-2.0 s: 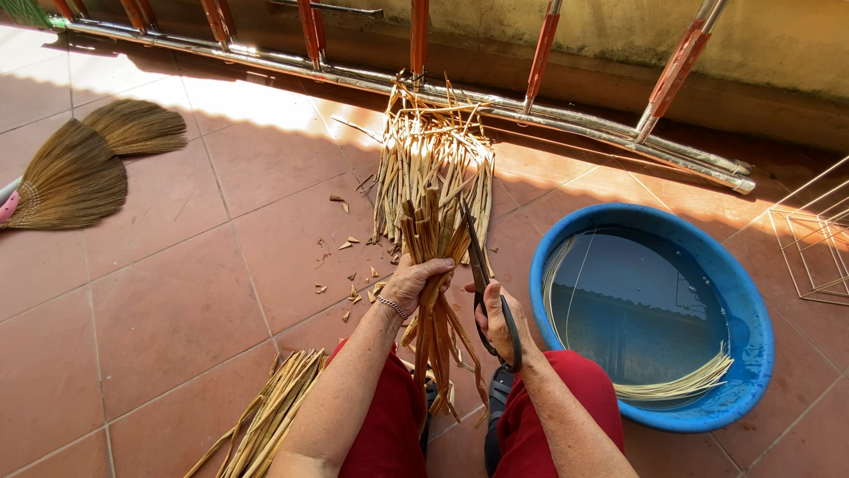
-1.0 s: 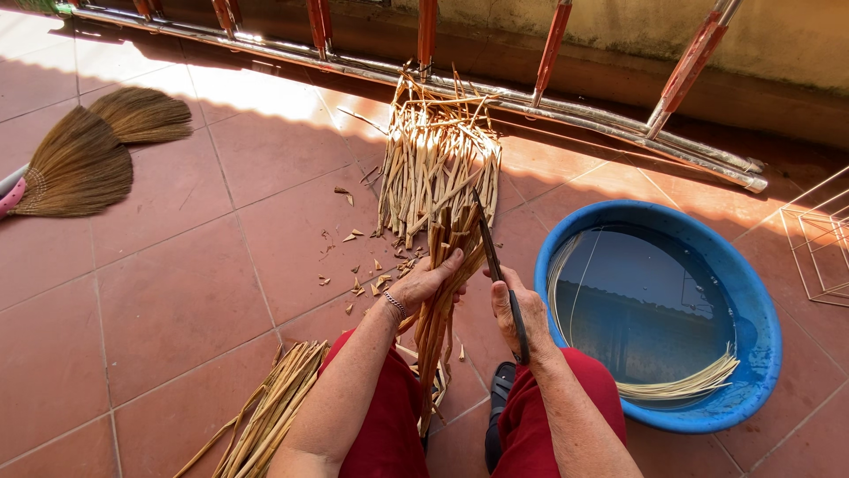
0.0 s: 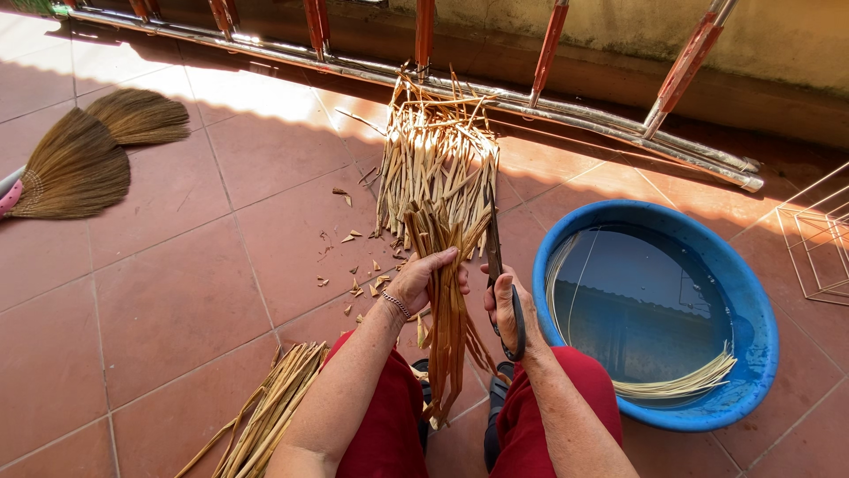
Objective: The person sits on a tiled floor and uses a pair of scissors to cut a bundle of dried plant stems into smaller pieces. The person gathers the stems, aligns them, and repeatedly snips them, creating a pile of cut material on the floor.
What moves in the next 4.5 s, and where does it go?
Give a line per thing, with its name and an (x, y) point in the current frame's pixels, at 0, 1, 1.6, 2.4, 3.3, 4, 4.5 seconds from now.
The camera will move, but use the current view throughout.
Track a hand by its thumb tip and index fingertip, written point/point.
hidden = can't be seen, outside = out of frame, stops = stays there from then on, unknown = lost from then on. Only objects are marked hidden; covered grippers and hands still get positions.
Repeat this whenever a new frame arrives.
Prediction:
large black metal scissors: (499, 270) (501, 264) (481, 271) (485, 271) (476, 278) (478, 273) (471, 280)
left hand: (451, 248)/(458, 262) (461, 254)/(457, 262) (441, 239)/(449, 257) (445, 242)/(446, 243) (438, 235)/(440, 236) (450, 245)/(452, 245) (439, 233)/(441, 236)
right hand: (509, 275)/(484, 268) (517, 267)/(485, 275) (486, 283)/(477, 272) (492, 280)/(476, 279) (483, 285)/(470, 290) (489, 279)/(469, 286) (482, 284)/(462, 291)

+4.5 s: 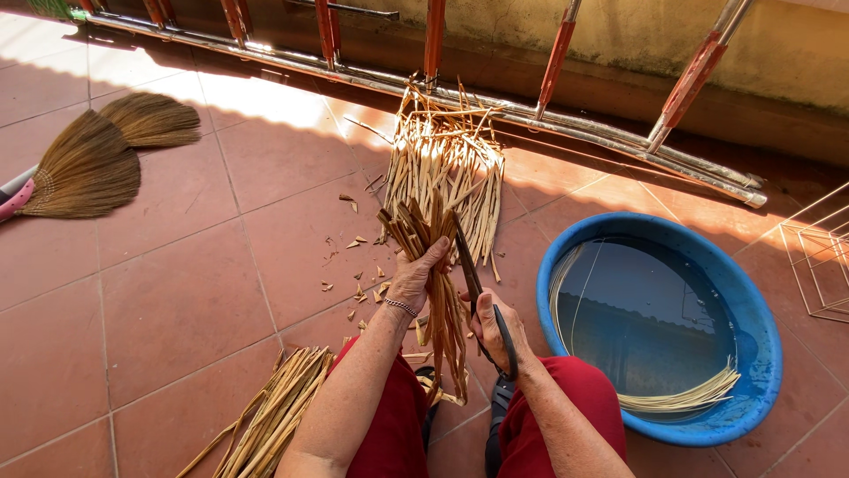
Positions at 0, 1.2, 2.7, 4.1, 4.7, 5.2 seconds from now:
large black metal scissors: (475, 288) (482, 283) (538, 258) (525, 259) (526, 256) (511, 261)
bundle of dried brown plant stems: (435, 276) (446, 281) (464, 301) (461, 294) (465, 295) (458, 290)
left hand: (445, 241)/(447, 244) (462, 259)/(461, 260) (483, 290)/(484, 277) (462, 262)/(465, 258) (481, 278)/(490, 274) (476, 269)/(481, 264)
right hand: (486, 292)/(466, 299) (498, 287)/(469, 290) (497, 275)/(517, 250) (484, 278)/(504, 252) (493, 273)/(510, 248) (484, 274)/(495, 246)

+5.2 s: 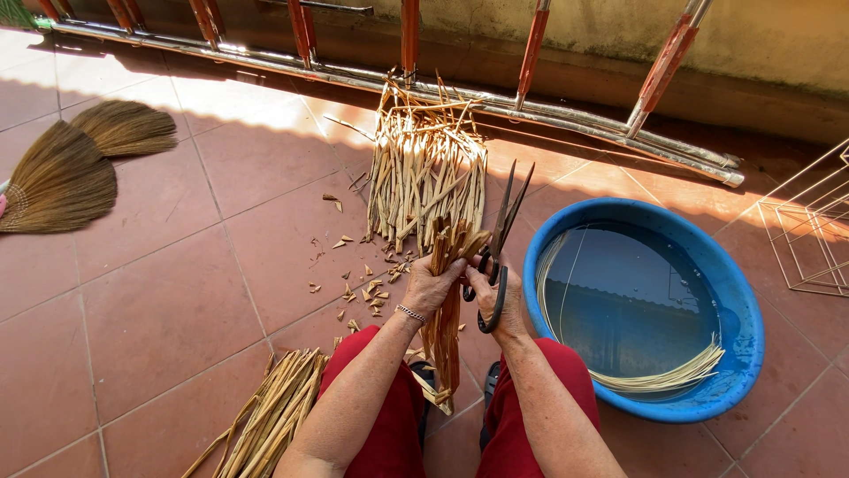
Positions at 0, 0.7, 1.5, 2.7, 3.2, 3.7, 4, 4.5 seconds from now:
large black metal scissors: (496, 252) (521, 244) (509, 255) (465, 272) (467, 272) (494, 258) (511, 255) (502, 256)
left hand: (463, 262)/(467, 257) (463, 261)/(460, 253) (450, 248)/(450, 247) (439, 241)/(439, 240) (441, 241)/(443, 241) (452, 251)/(451, 247) (470, 266)/(462, 233) (466, 283)/(439, 215)
right hand: (471, 267)/(480, 238) (488, 263)/(507, 230) (482, 262)/(492, 250) (465, 277)/(461, 267) (465, 278)/(459, 282) (491, 262)/(477, 262) (474, 269)/(493, 246) (471, 270)/(489, 243)

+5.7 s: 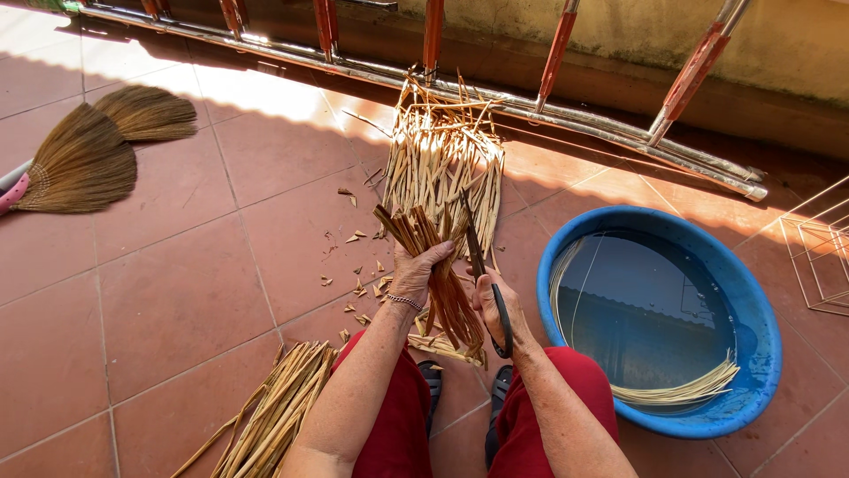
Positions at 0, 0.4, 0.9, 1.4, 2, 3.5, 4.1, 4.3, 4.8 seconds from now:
large black metal scissors: (482, 271) (483, 273) (483, 269) (519, 256) (523, 255) (536, 251) (533, 252) (543, 248) (542, 250)
bundle of dried brown plant stems: (439, 272) (441, 273) (441, 274) (444, 277) (448, 287) (453, 286) (460, 291) stops
left hand: (446, 243)/(434, 230) (451, 249)/(433, 224) (455, 252)/(436, 222) (461, 260)/(420, 212) (474, 270)/(415, 208) (466, 262)/(465, 247) (485, 280)/(487, 258) (481, 280)/(486, 258) (487, 280)/(486, 265)
right hand: (484, 276)/(470, 270) (486, 276)/(473, 276) (487, 273)/(474, 269) (537, 255)/(497, 261) (489, 267)/(508, 246) (494, 272)/(510, 243) (490, 269)/(512, 241) (504, 264)/(521, 232) (500, 269)/(518, 240)

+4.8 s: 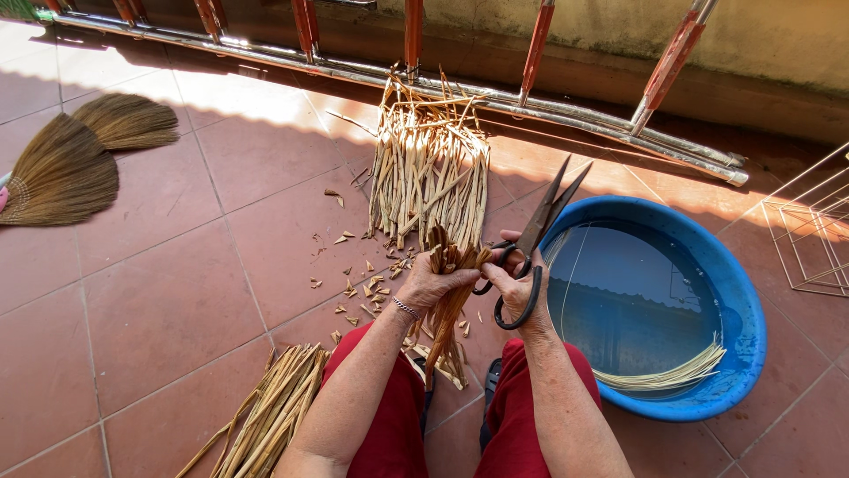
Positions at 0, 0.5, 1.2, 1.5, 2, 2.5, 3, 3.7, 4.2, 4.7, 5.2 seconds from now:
large black metal scissors: (528, 243) (471, 274) (468, 278) (468, 274) (498, 258) (522, 246) (501, 258) (471, 269) (481, 261) (475, 257) (512, 246)
bundle of dried brown plant stems: (450, 287) (427, 267) (429, 271) (431, 273) (439, 283) (456, 289) (441, 270) (443, 270) (438, 269) (447, 276) (457, 285)
left hand: (475, 275)/(475, 260) (438, 240)/(434, 229) (436, 239)/(436, 231) (443, 243)/(439, 236) (460, 251)/(454, 241) (483, 285)/(474, 241) (448, 240)/(447, 238) (447, 239)/(450, 242) (439, 233)/(445, 242) (450, 238)/(454, 243) (470, 260)/(476, 258)
right hand: (488, 264)/(505, 233) (463, 283)/(473, 263) (459, 290)/(472, 285) (460, 286)/(471, 271) (466, 283)/(486, 254) (487, 265)/(505, 237) (490, 259)/(486, 246) (472, 273)/(463, 265) (474, 262)/(466, 263) (458, 274)/(474, 246) (480, 267)/(495, 239)

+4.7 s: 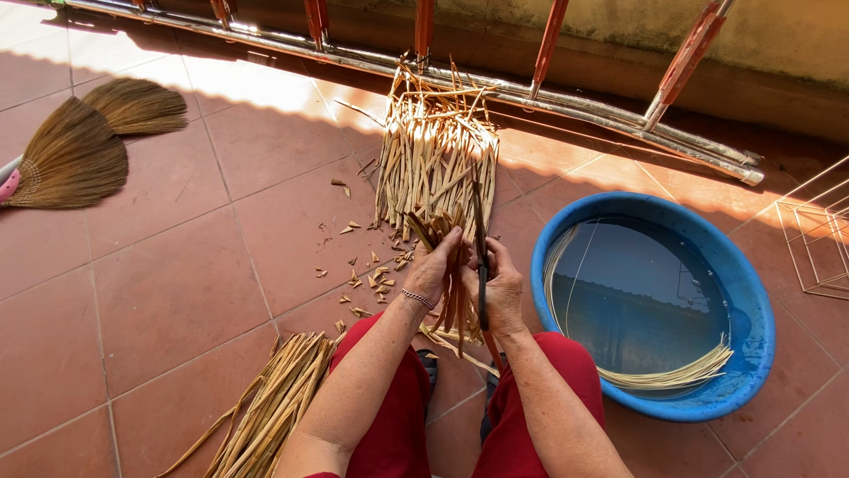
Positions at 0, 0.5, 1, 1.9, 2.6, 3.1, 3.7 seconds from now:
large black metal scissors: (482, 250) (519, 240) (516, 246) (517, 240) (469, 263) stops
bundle of dried brown plant stems: (452, 268) (462, 278) (458, 268) (460, 276) (436, 258) stops
left hand: (456, 230)/(461, 236) (476, 253)/(482, 252) (473, 255)/(464, 236) (480, 260)/(482, 249) (446, 229)/(445, 223) stops
right hand: (464, 267)/(480, 239) (486, 260)/(501, 233) (476, 263)/(498, 237) (485, 259)/(499, 232) (470, 267)/(462, 255) (472, 269)/(464, 264) (474, 269)/(459, 262)

